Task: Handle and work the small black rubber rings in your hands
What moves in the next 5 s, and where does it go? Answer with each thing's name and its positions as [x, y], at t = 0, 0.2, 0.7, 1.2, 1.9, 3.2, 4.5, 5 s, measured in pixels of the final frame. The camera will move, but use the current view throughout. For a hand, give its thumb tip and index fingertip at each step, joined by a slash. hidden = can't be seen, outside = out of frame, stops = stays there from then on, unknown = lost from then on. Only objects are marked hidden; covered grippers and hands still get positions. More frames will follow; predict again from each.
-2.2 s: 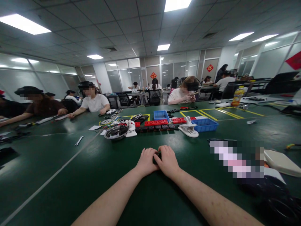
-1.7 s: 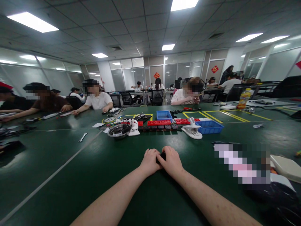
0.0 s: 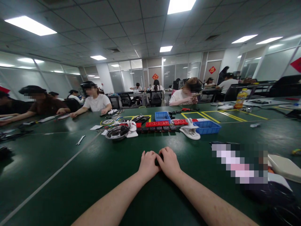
left hand: [161, 165]/[160, 160] [161, 164]/[160, 158] [161, 170]/[161, 164] [161, 172]/[163, 161] [163, 172]/[161, 163] [162, 168]/[160, 158] [158, 168]/[161, 164] [163, 168]/[161, 159]
right hand: [159, 154]/[159, 156] [159, 155]/[158, 156] [162, 159]/[159, 161] [161, 160]/[156, 159] [156, 156]/[160, 158] [157, 156]/[160, 155] [162, 164]/[157, 168] [158, 153]/[162, 155]

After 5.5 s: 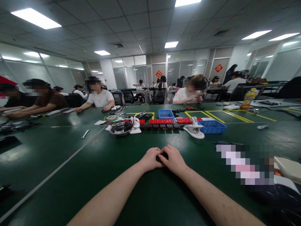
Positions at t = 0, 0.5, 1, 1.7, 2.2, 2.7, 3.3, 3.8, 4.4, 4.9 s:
bunch of black rubber rings: [162, 157] [157, 160] [162, 161] [163, 157] [157, 159] [163, 159] [162, 158] [162, 162] [166, 165] [166, 162]
right hand: [161, 154]/[162, 155] [163, 162]/[160, 168] [165, 155]/[162, 153] [161, 153]/[162, 156] [163, 158]/[159, 162] [161, 153]/[161, 150] [162, 153]/[164, 155] [163, 161]/[161, 163] [166, 163]/[163, 159] [164, 159]/[166, 159]

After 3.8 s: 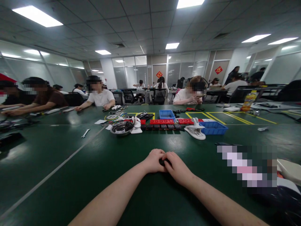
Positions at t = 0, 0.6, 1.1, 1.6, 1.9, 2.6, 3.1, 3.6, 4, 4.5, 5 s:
left hand: [167, 170]/[167, 162] [172, 177]/[172, 158] [171, 170]/[168, 162] [168, 174]/[171, 165] [168, 176]/[171, 165] [172, 172]/[170, 163] [168, 174]/[170, 167] [173, 179]/[173, 158] [173, 171]/[170, 162] [169, 174]/[171, 165] [168, 176]/[172, 162]
right hand: [165, 161]/[163, 163] [168, 163]/[165, 159] [166, 159]/[168, 159] [170, 167]/[165, 169] [170, 168]/[165, 174] [167, 158]/[170, 159] [170, 167]/[164, 170] [165, 164]/[166, 158] [167, 159]/[170, 158] [171, 165]/[166, 164] [170, 169]/[165, 169]

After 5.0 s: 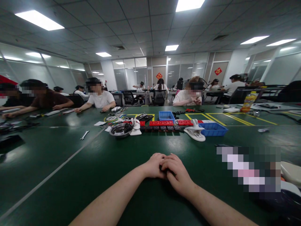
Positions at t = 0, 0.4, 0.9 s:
bunch of black rubber rings: [164, 168] [168, 165] [169, 165]
left hand: [167, 179]/[172, 165] [172, 177]/[168, 166] [171, 175]/[170, 164]
right hand: [169, 172]/[163, 172] [166, 162]/[169, 162] [167, 163]/[167, 162]

